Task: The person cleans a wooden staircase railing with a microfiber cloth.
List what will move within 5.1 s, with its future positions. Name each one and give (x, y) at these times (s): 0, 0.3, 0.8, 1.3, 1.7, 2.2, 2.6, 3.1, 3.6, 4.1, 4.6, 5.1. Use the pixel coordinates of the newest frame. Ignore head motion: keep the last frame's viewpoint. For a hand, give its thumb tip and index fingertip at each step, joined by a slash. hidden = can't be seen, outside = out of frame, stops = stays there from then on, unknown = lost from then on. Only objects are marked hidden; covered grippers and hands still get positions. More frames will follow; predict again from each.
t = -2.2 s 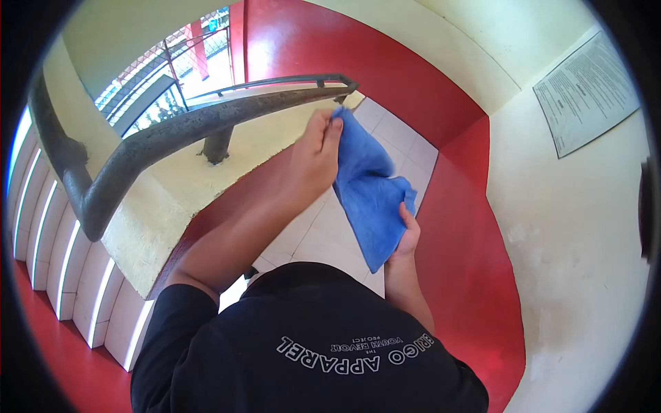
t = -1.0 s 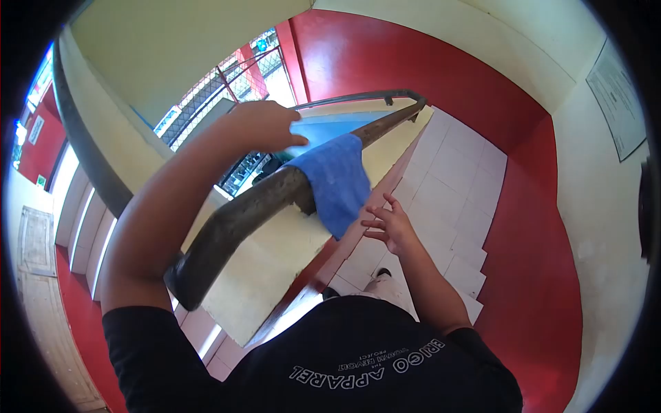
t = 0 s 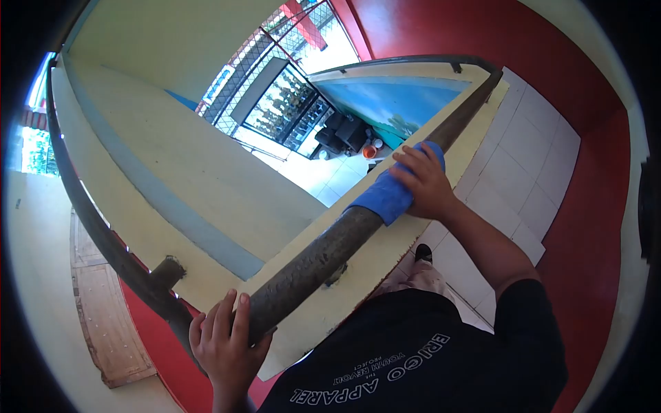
blue microfiber cloth: (395, 190) (383, 190) (398, 203) (381, 196) (372, 209) (386, 162) (397, 158) (399, 166) (415, 154) (426, 133) (427, 128) (417, 148)
right hand: (397, 188)/(388, 171) (389, 200)/(374, 179) (405, 220)/(375, 203) (397, 226)/(366, 189) (392, 235)/(354, 221) (397, 215)/(379, 170) (385, 194)/(382, 173) (408, 154)/(401, 150) (423, 141)/(417, 135) (437, 128)/(436, 122) (441, 116)/(441, 117) (430, 128)/(427, 130)

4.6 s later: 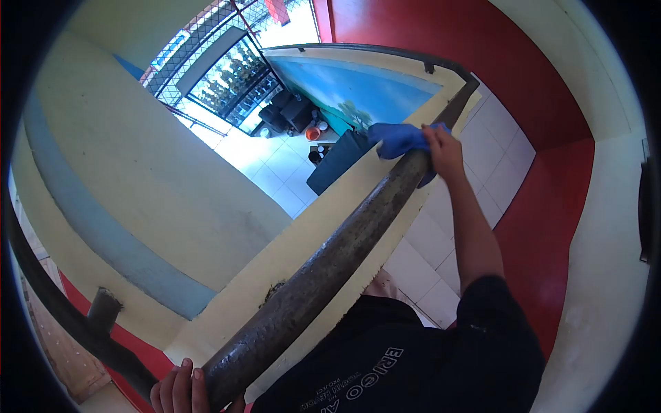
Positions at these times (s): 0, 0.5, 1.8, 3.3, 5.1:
blue microfiber cloth: (407, 141) (395, 167) (403, 319) (390, 214) hidden
left hand: (232, 390)/(196, 366) (230, 389)/(195, 365) outside/(179, 409) outside unknown
right hand: (426, 132)/(423, 132) (416, 148)/(410, 148) (451, 275)/(409, 255) (402, 199)/(404, 182) unknown

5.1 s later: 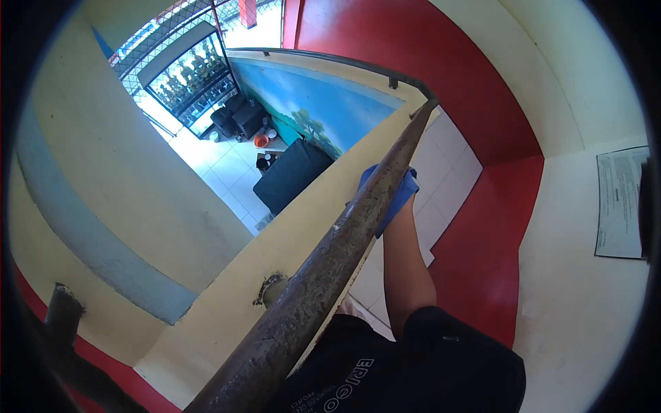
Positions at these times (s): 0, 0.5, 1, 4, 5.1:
blue microfiber cloth: hidden hidden (355, 182) (389, 142) (436, 368)

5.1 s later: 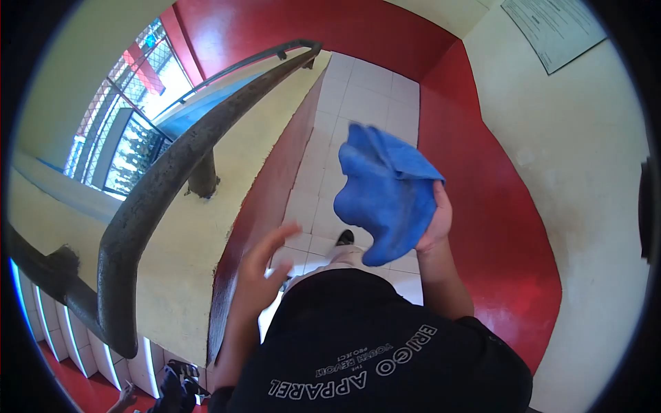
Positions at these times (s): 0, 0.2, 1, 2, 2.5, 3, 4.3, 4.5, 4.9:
blue microfiber cloth: (387, 191) (402, 183) (461, 100) (490, 71) (423, 99) (343, 128) (229, 101) (272, 72) (255, 81)
left hand: (302, 268)/(298, 232) (370, 172)/(375, 174) (443, 73)/(450, 69) (473, 22)/(479, 21) (433, 43)/(440, 38) (162, 242)/(141, 159) (127, 278)/(131, 217) (130, 279)/(132, 218) (132, 282)/(133, 219)
right hand: (432, 177)/(402, 166) (448, 165)/(420, 160) (494, 115)/(495, 101) (545, 147)/(551, 122) (432, 101)/(409, 94) (354, 113)/(336, 114) (249, 96)/(235, 86) (283, 71)/(277, 62) (266, 85)/(259, 73)

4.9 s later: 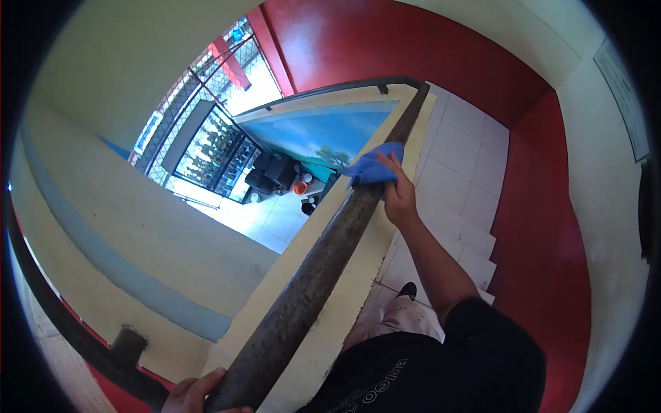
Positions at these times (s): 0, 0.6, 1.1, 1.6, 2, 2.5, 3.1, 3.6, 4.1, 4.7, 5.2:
blue microfiber cloth: (375, 165) (394, 165) (389, 175) (372, 199) (371, 213) (359, 279) (343, 259) (329, 295) (242, 400) (274, 384) outside
left hand: outside/(245, 407) outside/(246, 406) outside/(238, 407) outside/(244, 408) outside/(243, 408) outside/(243, 411) outside outside outside outside outside
right hand: (387, 173)/(381, 155) (409, 154)/(386, 147) (404, 159)/(375, 154) (394, 177)/(354, 177) (392, 183)/(351, 183) (337, 286)/(336, 252) (331, 256)/(317, 236) (330, 295)/(308, 270) (265, 399)/(218, 390) (294, 379)/(255, 390) outside

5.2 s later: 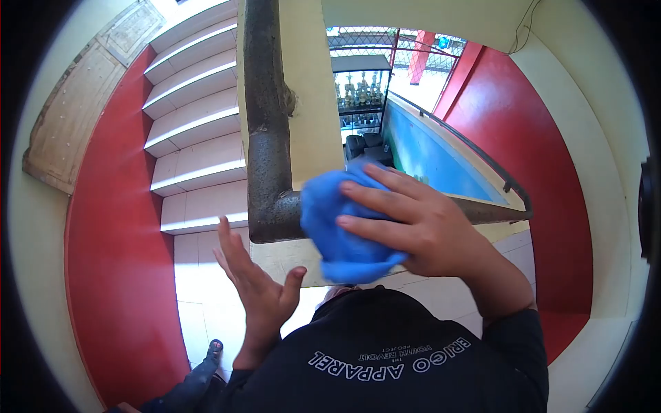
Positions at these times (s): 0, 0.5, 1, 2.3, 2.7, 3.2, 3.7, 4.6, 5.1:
blue microfiber cloth: (346, 222) (288, 206) (336, 164) (461, 227) (427, 226) (448, 214) (488, 235) (459, 209) (445, 216)
left hand: (305, 268)/(232, 229) (309, 256)/(244, 243) (307, 262)/(246, 248) (330, 273)/(276, 245) (331, 275)/(281, 254) (338, 235)/(312, 188) (322, 191)/(303, 162) (311, 185)/(295, 161) (329, 199)/(317, 179)
right hand: (382, 239)/(346, 220) (330, 222)/(293, 186) (352, 173)/(350, 162) (455, 233)/(457, 217) (415, 249)/(409, 231) (435, 224)/(441, 201) (494, 224)/(496, 217) (456, 221)/(461, 200) (446, 218)/(446, 193)

